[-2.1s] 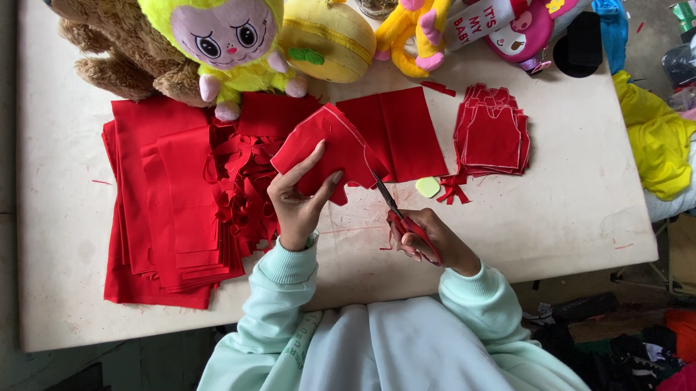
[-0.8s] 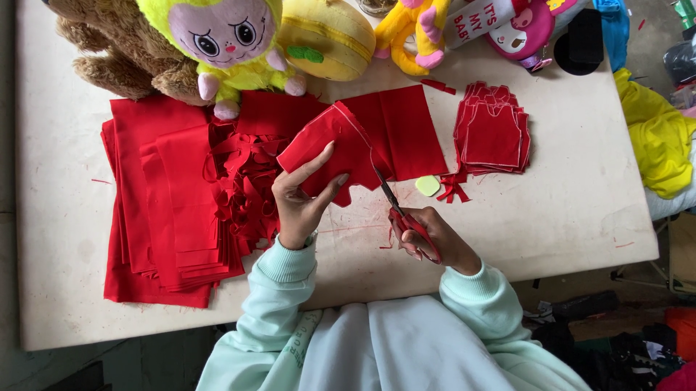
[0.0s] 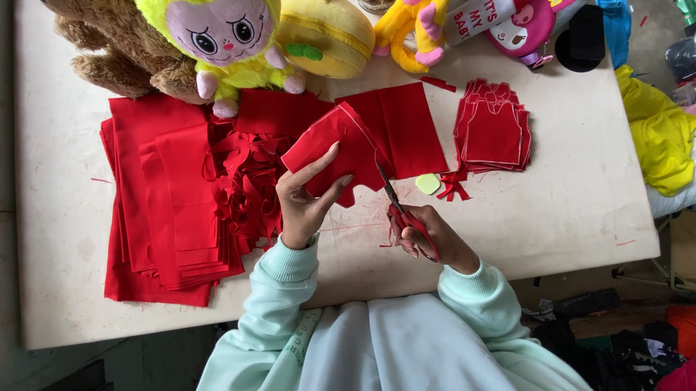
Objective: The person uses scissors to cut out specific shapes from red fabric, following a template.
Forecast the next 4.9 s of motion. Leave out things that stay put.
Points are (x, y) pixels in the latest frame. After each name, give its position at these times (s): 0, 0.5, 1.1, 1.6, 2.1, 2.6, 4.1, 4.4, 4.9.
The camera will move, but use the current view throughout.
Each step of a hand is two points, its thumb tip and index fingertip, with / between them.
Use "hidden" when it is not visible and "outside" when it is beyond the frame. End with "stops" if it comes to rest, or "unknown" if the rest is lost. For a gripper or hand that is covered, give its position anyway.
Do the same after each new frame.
red fabric piece with chalk outline: (336, 151) (341, 153) (340, 151) (346, 154) (347, 155) (350, 157) (357, 167) (352, 164) (349, 162)
left hand: (352, 176)/(334, 145) (357, 180)/(340, 148) (356, 178)/(338, 146) (361, 181)/(345, 148) (362, 180)/(344, 149) (366, 184)/(346, 152) (374, 187)/(350, 157) (368, 183)/(348, 155) (362, 182)/(347, 149)
right hand: (400, 233)/(398, 241) (402, 231)/(392, 239) (399, 228)/(394, 238) (404, 226)/(392, 236) (402, 226)/(387, 235) (403, 223)/(386, 232) (400, 217)/(385, 229) (402, 221)/(395, 233) (403, 226)/(405, 236)

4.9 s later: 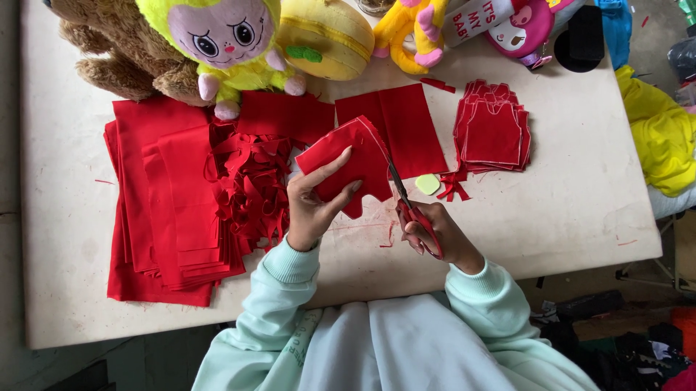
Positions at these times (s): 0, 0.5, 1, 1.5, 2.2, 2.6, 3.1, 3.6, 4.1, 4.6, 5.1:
red fabric piece with chalk outline: (348, 162) (351, 164) (353, 164) (352, 163) (351, 162) (356, 167) (356, 167) (358, 171) (358, 171) (359, 172) (362, 175)
left hand: (362, 182)/(347, 148) (364, 184)/(352, 150) (367, 188)/(355, 151) (364, 186)/(353, 149) (364, 185)/(353, 149) (369, 190)/(359, 153) (368, 189)/(359, 152) (373, 194)/(364, 157) stops

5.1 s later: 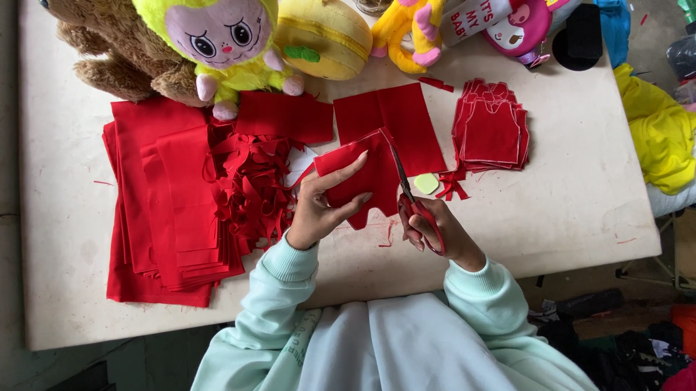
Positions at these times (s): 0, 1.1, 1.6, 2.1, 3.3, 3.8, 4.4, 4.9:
red fabric piece with chalk outline: (361, 175) (362, 176) (362, 175) (365, 180) (365, 179) (369, 184) stops
left hand: (374, 199)/(367, 156) (374, 200)/(368, 156) (374, 200)/(367, 154) (376, 204)/(371, 157) (374, 204)/(370, 158) (377, 208)/(375, 161) stops

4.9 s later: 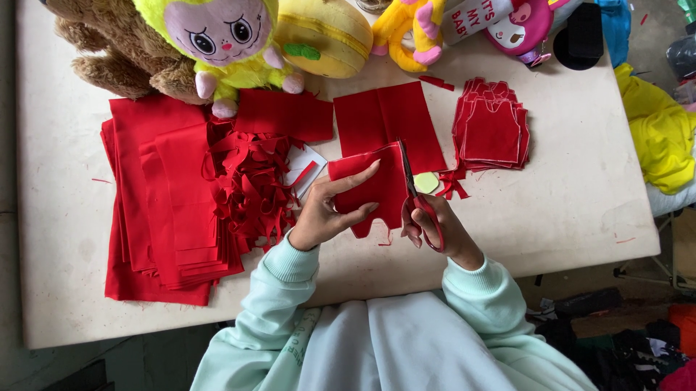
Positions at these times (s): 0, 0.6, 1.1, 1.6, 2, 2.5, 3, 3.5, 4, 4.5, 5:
red-handled scissors: (413, 192) (414, 186) (406, 182) (395, 191) (397, 203) (397, 204) (401, 198) stops
red fabric piece with chalk outline: (369, 186) (371, 167) (379, 161) (374, 152) (348, 144) (345, 144) (348, 147) (343, 143) stops
left hand: (379, 210)/(378, 165) (357, 174)/(333, 133) (357, 194)/(329, 176) (364, 186)/(329, 162) (354, 170)/(334, 144) (368, 173)/(338, 147) (371, 175)/(340, 150) (368, 173)/(336, 148) (367, 170)/(336, 144) (365, 165)/(336, 136) (371, 165)/(342, 138)
right hand: (412, 211)/(403, 227) (413, 198)/(405, 221) (401, 189)/(394, 210) (387, 206)/(387, 226) (389, 223)/(383, 237) (398, 230)/(379, 230) (403, 222)/(381, 228) (398, 225)/(389, 230) (397, 221)/(391, 228) stops

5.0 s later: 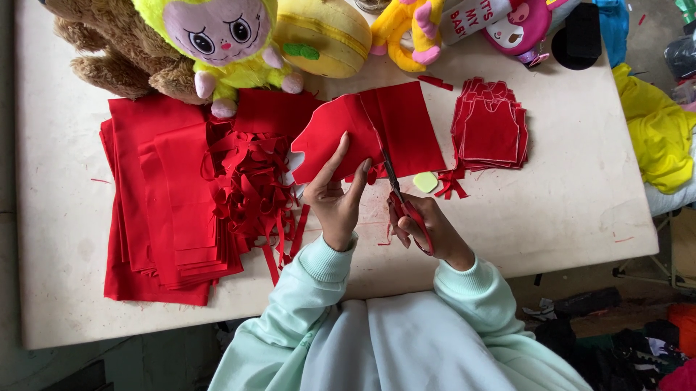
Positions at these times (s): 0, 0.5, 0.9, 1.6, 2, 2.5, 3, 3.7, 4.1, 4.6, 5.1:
red fabric piece with chalk outline: (338, 138) (338, 137) (336, 135) (335, 134) (334, 134) (342, 136) (340, 135) (349, 138) stops
left hand: (370, 164)/(341, 137) (369, 162)/(336, 135) (370, 161)/(335, 131) (368, 162)/(333, 132) (368, 162)/(331, 132) (375, 167)/(343, 138) (374, 165)/(339, 135) (379, 168)/(346, 135) (378, 168)/(343, 134) (381, 169)/(347, 133) (384, 171)/(349, 135)

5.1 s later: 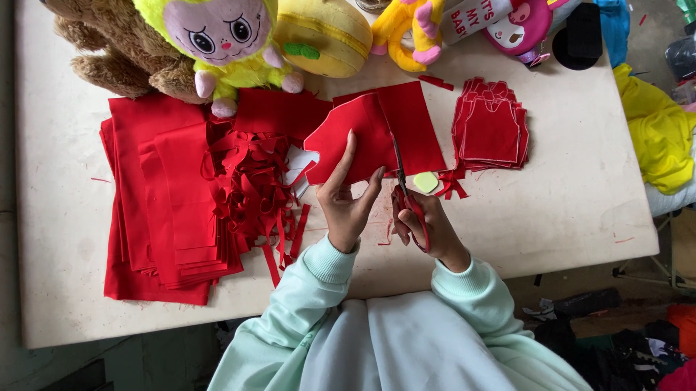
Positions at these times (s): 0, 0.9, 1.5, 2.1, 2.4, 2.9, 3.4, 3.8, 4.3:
red fabric piece with chalk outline: (353, 140) (356, 142) (355, 142) (360, 145) (359, 145) (363, 147) stops
left hand: (385, 171)/(349, 135) (387, 173)/(353, 137) (387, 173)/(353, 136) (389, 176)/(357, 139) (389, 176)/(357, 139) (391, 179)/(360, 140) (392, 178)/(360, 141) (395, 182)/(366, 144) (395, 183)/(366, 145)

